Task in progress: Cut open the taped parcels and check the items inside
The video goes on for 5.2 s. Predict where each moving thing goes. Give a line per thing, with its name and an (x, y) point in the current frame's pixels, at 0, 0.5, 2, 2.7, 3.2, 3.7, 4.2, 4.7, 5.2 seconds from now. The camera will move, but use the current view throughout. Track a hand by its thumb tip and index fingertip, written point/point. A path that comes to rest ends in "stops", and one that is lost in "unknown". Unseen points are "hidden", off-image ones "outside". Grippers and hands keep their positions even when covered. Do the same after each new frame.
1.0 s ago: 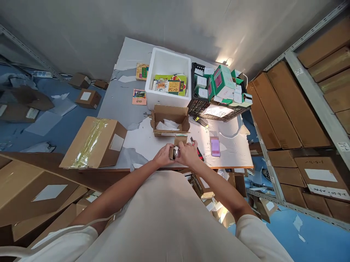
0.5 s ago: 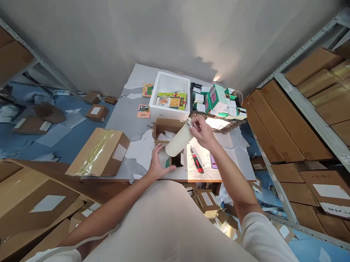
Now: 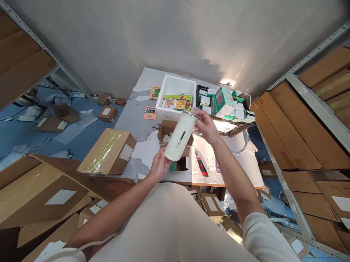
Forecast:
cream bottle with metal lid: (180, 136) (184, 137) (189, 140) (192, 160) (184, 159) (178, 166) hidden hidden hidden
left hand: (162, 150)/(169, 147) (175, 158)/(172, 148) (175, 167)/(175, 153) (180, 172)/(178, 160) (178, 171)/(175, 159) (177, 172)/(174, 158) (178, 173)/(177, 164) (177, 170)/(173, 157) (177, 169)/(174, 157)

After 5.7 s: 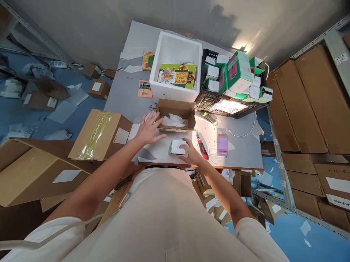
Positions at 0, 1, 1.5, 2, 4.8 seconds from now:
green and white product box: (178, 147) (277, 65) (257, 68) stops
white wrapping paper: (174, 121) (174, 121) (174, 121) (172, 121) (207, 141)
left hand: (164, 135)/(163, 123) (163, 127)/(161, 123) (163, 127)/(162, 121) (163, 131)/(158, 124) (213, 193)/(214, 186)
right hand: (179, 157)/(178, 149) (274, 73)/(280, 76) (256, 89)/(262, 88) (187, 132)/(189, 127) (221, 245)/(227, 234)

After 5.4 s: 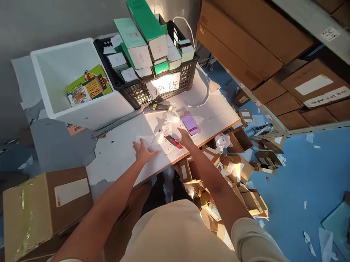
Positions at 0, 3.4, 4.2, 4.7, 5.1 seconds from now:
taped cardboard parcel: (48, 207) (57, 209) (133, 158) (132, 152) (133, 156)
left hand: (159, 151)/(141, 140) (42, 236)/(35, 234) (111, 178)/(103, 166) (112, 177)/(115, 170) (98, 166)/(110, 170)
right hand: (176, 140)/(176, 129) (48, 181)/(52, 177) (152, 161)/(153, 148) (150, 156)/(149, 153) (143, 145)/(150, 152)

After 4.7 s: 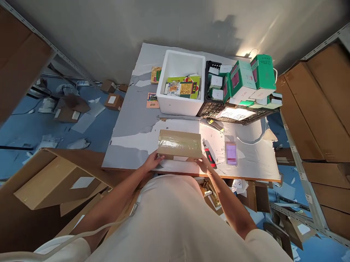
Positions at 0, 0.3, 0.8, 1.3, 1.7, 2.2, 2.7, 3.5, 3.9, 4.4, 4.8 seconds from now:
left hand: (165, 156)/(165, 152) (162, 143)/(162, 149) (161, 143)/(162, 148) (161, 162)/(162, 155) (160, 150)/(156, 157) (159, 140)/(157, 150) (160, 160)/(160, 152) (164, 142)/(162, 148) (160, 159)/(160, 149) (159, 146)/(158, 153) (160, 139)/(157, 147)
right hand: (195, 159)/(194, 156) (197, 149)/(196, 157) (196, 146)/(194, 153) unknown

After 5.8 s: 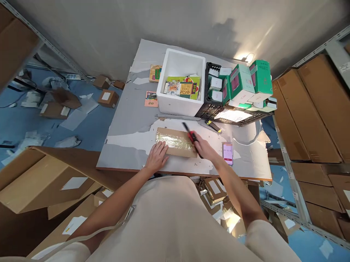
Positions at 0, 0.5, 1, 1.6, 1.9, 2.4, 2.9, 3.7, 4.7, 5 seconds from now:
red and black utility knife: (192, 138) (171, 139) (170, 141) (169, 139) (171, 140) (207, 150) (216, 157) (205, 152) (208, 161) (210, 160)
left hand: (168, 157)/(169, 147) (167, 155)/(169, 147) (167, 154)/(169, 147) (169, 154)/(170, 147) (170, 154)/(170, 148) (170, 155)/(171, 149) (176, 158)/(174, 144) (178, 156)/(174, 132) stops
right hand: (196, 143)/(193, 132) (177, 144)/(166, 138) (176, 145)/(166, 139) (174, 145)/(168, 138) (178, 146)/(170, 140) (216, 153)/(203, 147) (216, 158)/(215, 149) (211, 160)/(207, 151) (209, 165)/(209, 155) (211, 166)/(210, 156)

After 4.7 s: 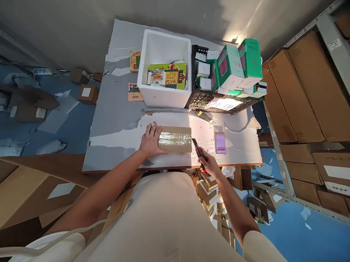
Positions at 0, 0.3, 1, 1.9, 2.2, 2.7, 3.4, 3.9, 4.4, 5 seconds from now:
taped cardboard parcel: (172, 139) (171, 140) (171, 140) (170, 138) (166, 136) (165, 138) (165, 134) stops
red and black utility knife: (199, 154) (200, 153) (195, 150) (194, 152) (187, 136) (188, 139) (192, 142) (195, 146) (191, 140) (189, 139)
left hand: (168, 152)/(161, 127) (168, 152)/(161, 127) (168, 151)/(161, 127) (171, 149)/(158, 127) (158, 143)/(151, 134) (153, 140)/(152, 131) (147, 128)/(145, 125) (159, 148)/(154, 127) (166, 148)/(158, 126) (166, 146)/(157, 126)
right hand: (200, 158)/(200, 148) (202, 159)/(201, 148) (199, 157)/(197, 146) (194, 152)/(196, 146) (185, 135)/(188, 133) (184, 140)/(185, 139) (189, 141)/(191, 139) (194, 144)/(195, 137) (194, 148)/(193, 137) (193, 147)/(190, 138)

